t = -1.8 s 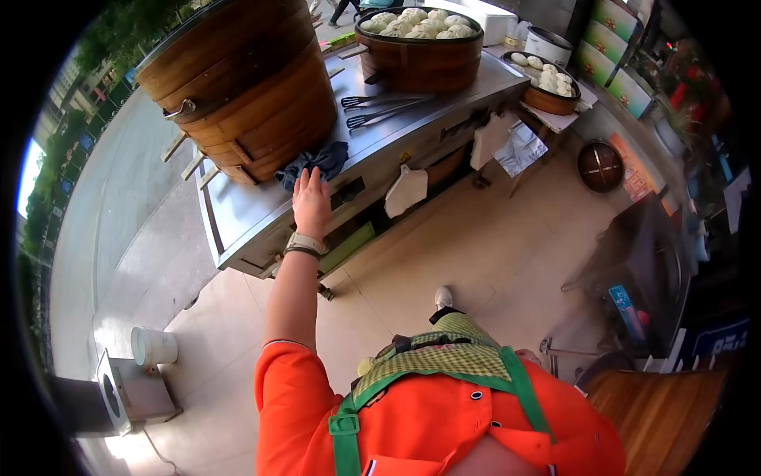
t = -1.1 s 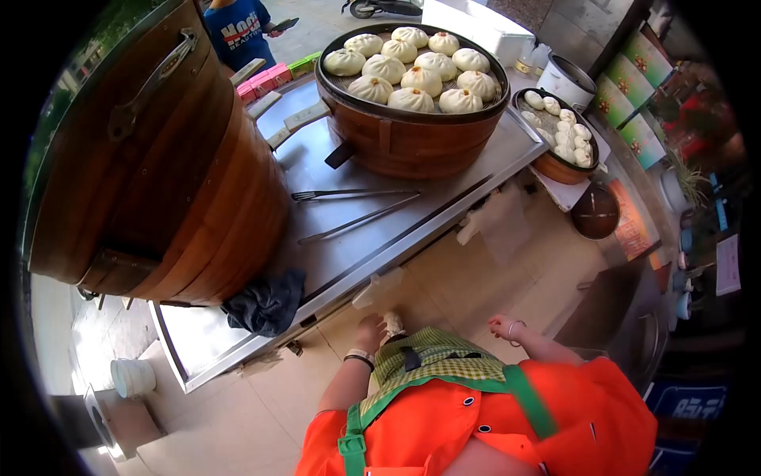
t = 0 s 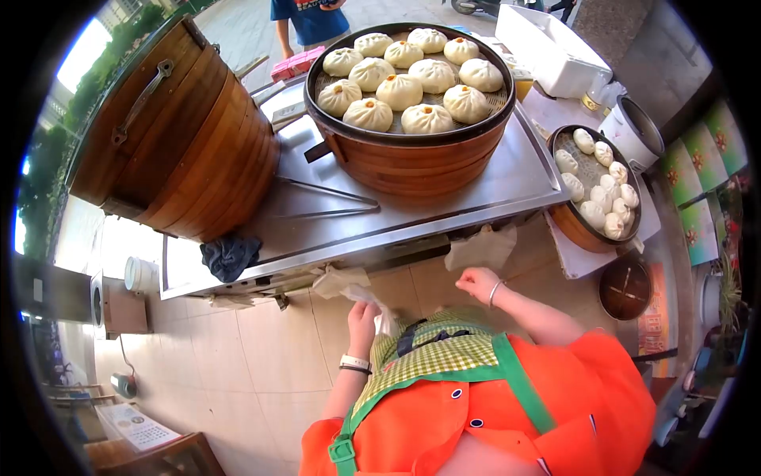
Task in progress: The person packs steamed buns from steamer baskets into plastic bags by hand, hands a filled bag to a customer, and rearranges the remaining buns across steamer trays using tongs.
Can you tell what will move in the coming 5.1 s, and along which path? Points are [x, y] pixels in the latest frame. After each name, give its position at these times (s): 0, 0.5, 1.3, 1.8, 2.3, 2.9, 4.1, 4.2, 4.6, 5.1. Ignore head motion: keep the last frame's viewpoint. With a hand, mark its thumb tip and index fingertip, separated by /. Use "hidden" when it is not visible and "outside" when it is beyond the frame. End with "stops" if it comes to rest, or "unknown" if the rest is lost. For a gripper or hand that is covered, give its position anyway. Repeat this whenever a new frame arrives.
clear plastic bag: [371, 307] [385, 287] [420, 270] [522, 235] [603, 204] [606, 211] [636, 209] [637, 214] [640, 233] [661, 217]
left hand: [373, 304]/[376, 308] [370, 289]/[377, 290] [405, 280]/[414, 279] [510, 228]/[507, 237] [595, 202]/[594, 209] [600, 216]/[596, 214] [631, 227]/[627, 229] [627, 224]/[625, 229] [638, 221]/[636, 230] [662, 208]/[658, 214]
right hand: [457, 283]/[463, 286] [400, 277]/[401, 280] [416, 290]/[422, 287] [528, 237]/[526, 234] [603, 211]/[601, 215] [603, 219]/[605, 223] [635, 228]/[637, 228] [637, 232]/[640, 231] [645, 219]/[646, 220] [660, 221]/[652, 216]

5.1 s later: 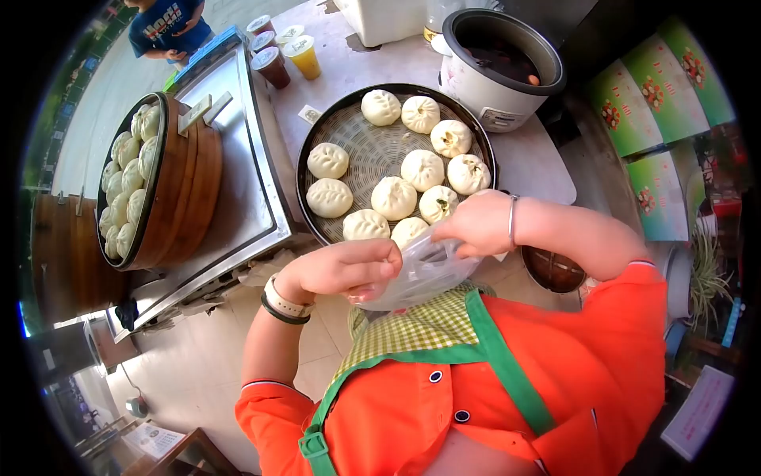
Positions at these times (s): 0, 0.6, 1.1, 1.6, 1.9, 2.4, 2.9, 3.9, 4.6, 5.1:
metal tongs: [148, 280] [148, 280] [148, 280] [148, 280] [148, 280] [148, 280] [148, 280] [173, 263] [174, 147] [152, 153]
clear plastic bag: [422, 271] [412, 182] [426, 196] [381, 160] [380, 150] [411, 155] [277, 191] [133, 274] [193, 233] [162, 257]
small white steamed bun: [394, 198] [404, 197] [412, 203] [370, 175] [371, 167] [405, 175] [277, 225] [140, 291] [204, 247] [174, 267]
small white steamed bun: [422, 169] [415, 169] [432, 187] [396, 154] [390, 134] [411, 139] [278, 186] [129, 267] [189, 219] [156, 248]
left hand: [392, 269]/[391, 277] [396, 208]/[399, 177] [402, 213]/[406, 186] [347, 157]/[361, 161] [352, 152]/[356, 161] [387, 155]/[386, 161] [214, 186]/[208, 196] [156, 337]/[151, 331] [188, 234]/[196, 236] [171, 256]/[178, 256]
right hand: [466, 255]/[454, 240] [437, 184]/[411, 161] [445, 200]/[422, 176] [400, 139]/[395, 145] [405, 126]/[401, 116] [441, 124]/[430, 107] [304, 107]/[281, 82] [131, 323]/[144, 301] [102, 204]/[122, 209] [101, 194]/[121, 195]

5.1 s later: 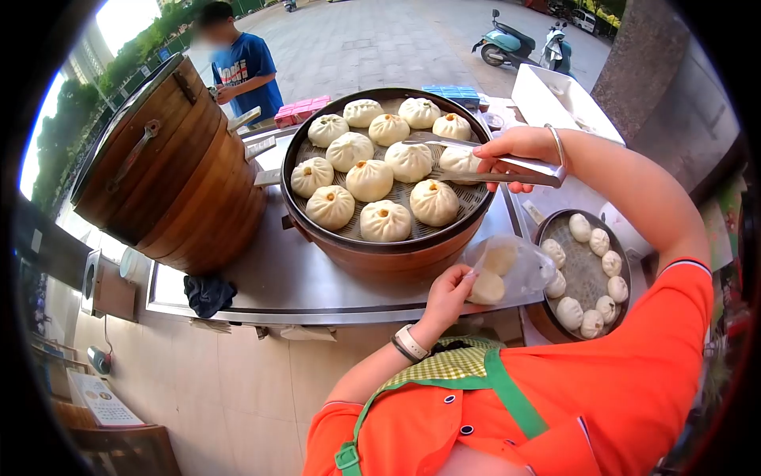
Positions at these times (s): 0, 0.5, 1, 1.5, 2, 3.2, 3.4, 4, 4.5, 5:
metal tongs: [487, 163] [465, 168] [464, 173] [550, 311] [586, 311] [488, 294] [370, 306] [299, 282] stops
clear plastic bag: [505, 271] [499, 268] [502, 267] [506, 265] [506, 266] [286, 282] [251, 227] [253, 241] stops
clear plastic bag: hidden hidden hidden hidden hidden hidden hidden hidden [301, 340] [277, 353]
small white steamed bun: [485, 287] [485, 285] [488, 286] [490, 288] [493, 290] hidden hidden [259, 256] stops
small white steamed bun: [497, 258] [494, 249] [501, 249] [509, 248] hidden hidden hidden hidden hidden hidden
large pleated steamed bun: [408, 161] [408, 161] [407, 150] [496, 279] [493, 258] [285, 282] [255, 223] [263, 225] stops
left hand: [475, 275]/[477, 278] [476, 277]/[478, 281] [476, 275]/[477, 282] [472, 268]/[477, 269] [484, 260]/[486, 254] [264, 234]/[269, 243] [234, 223]/[236, 225] [277, 339]/[273, 337] [299, 346]/[305, 349] [273, 370]/[282, 374]
right hand: [477, 152]/[488, 177] [461, 170]/[464, 182] [460, 185]/[463, 190] [562, 325]/[539, 322] [607, 359]/[594, 340] [537, 328]/[501, 307] [413, 330]/[404, 298] [338, 315]/[325, 288] [360, 333]/[348, 309] [299, 346]/[302, 344]

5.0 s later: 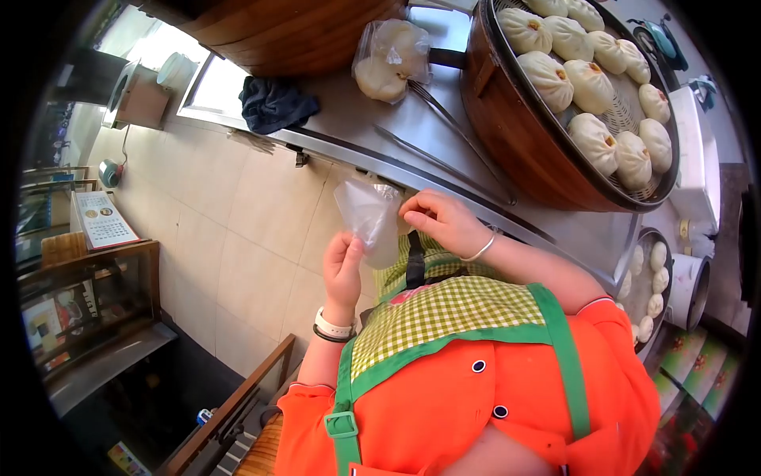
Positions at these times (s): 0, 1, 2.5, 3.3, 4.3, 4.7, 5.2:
clear plastic bag: [370, 218] [485, 185] [549, 136] [518, 109] [534, 64] [546, 1] outside
large pleated steamed bun: [523, 31] [523, 31] [523, 31] [523, 31] [552, 50] outside outside
large pleated steamed bun: [545, 81] [545, 81] [545, 81] hidden [532, 51] outside outside
left hand: [356, 241]/[364, 249] [505, 235]/[504, 220] [545, 114]/[561, 115] [571, 68]/[559, 66] [524, 48]/[560, 13] outside outside
right hand: [406, 220]/[408, 217] [530, 235]/[533, 239] [604, 120]/[586, 63] [544, 101]/[528, 69] [569, 73]/[576, 13] outside outside

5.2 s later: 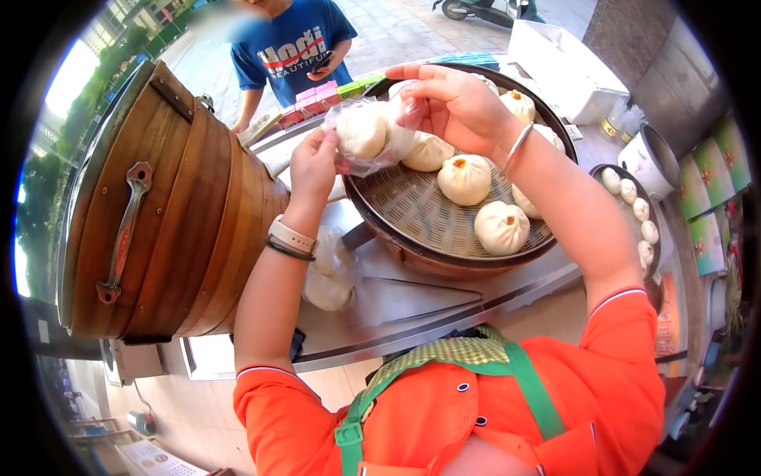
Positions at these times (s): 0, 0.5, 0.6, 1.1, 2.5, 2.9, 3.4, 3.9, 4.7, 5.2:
metal tongs: [416, 300] [416, 300] [416, 300] [416, 300] [625, 177] [608, 170] [603, 119] [611, 128] [689, 273] [689, 262]
clear plastic bag: [369, 131] [360, 284] [363, 319] [375, 335] [380, 327] [363, 315] [357, 313] stops
large bamboo steamer tray of buns: [461, 167] [461, 167] [461, 167] [461, 167] [461, 167] [461, 167] [461, 167] [469, 170] [632, 222] [627, 219]
large pleated steamed bun: [364, 129] [390, 295] [392, 324] [394, 341] [400, 310] [380, 298] stops
large pleated steamed bun: [369, 196] [334, 298] [344, 329] [351, 328] [357, 321] [344, 326] stops
left hand: [336, 130]/[343, 132] [248, 250]/[271, 236] [277, 288]/[296, 269] [310, 322]/[322, 289] [311, 307]/[303, 295] [301, 316]/[298, 309] [340, 223]/[335, 195] [337, 163]/[336, 159] [597, 158]/[596, 156] [587, 160]/[587, 157]
right hand: [411, 88]/[389, 78] [414, 211]/[366, 188] [400, 278]/[371, 269] [437, 305]/[424, 282] [594, 229]/[603, 206] [585, 218]/[593, 197] [576, 147]/[581, 140] [594, 137]/[590, 136] [674, 275]/[671, 277] [672, 270]/[670, 272]

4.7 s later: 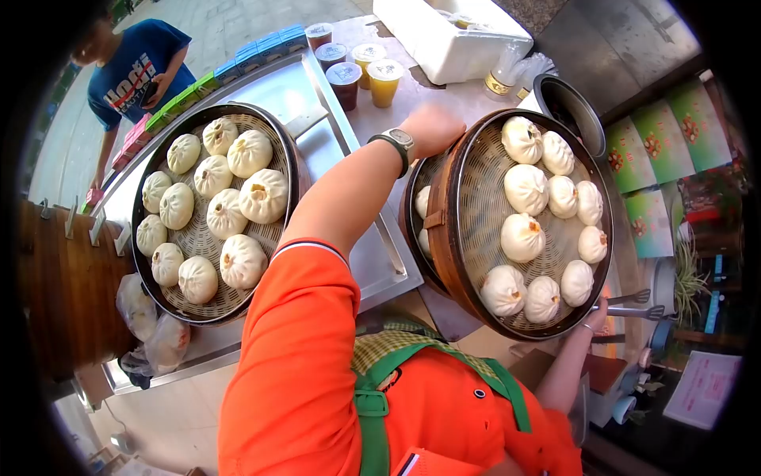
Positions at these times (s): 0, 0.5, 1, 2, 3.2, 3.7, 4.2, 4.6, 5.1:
metal tongs: [621, 307] [621, 294] [430, 217] [251, 309] [138, 379] [141, 363] [149, 350] [188, 306] [144, 384]
clear plastic bag: [164, 345] [164, 345] [164, 345] [178, 345] [160, 373] [153, 355] stops
large bamboo steamer tray of buns: [529, 223] [522, 217] [475, 231] stops
large pleated steamed bun: [163, 355] [163, 355] [163, 355] [163, 355] hidden hidden [139, 371] [140, 371] hidden
large pleated steamed bun: [263, 195] [263, 195] [263, 195] [273, 216] [171, 359] [169, 335] [170, 350] [171, 350] [166, 341]
large pleated steamed bun: [243, 261] [243, 261] [243, 261] [243, 261] [243, 261] [243, 261] [243, 261] [235, 251] [184, 355]
left hand: [450, 135]/[450, 132] [436, 138]/[439, 132] [197, 341]/[186, 333] [146, 377]/[142, 368] [128, 392]/[126, 383] [134, 394]/[133, 387] [117, 384]/[115, 375] [116, 383]/[116, 374] [126, 391]/[126, 382]
right hand: [599, 296]/[596, 296] [596, 291]/[594, 290] [465, 285]/[492, 226] [318, 341]/[346, 348] [156, 389]/[175, 372] [170, 381]/[174, 353] [214, 385]/[180, 336] [240, 317]/[237, 284] [169, 390]/[161, 355]

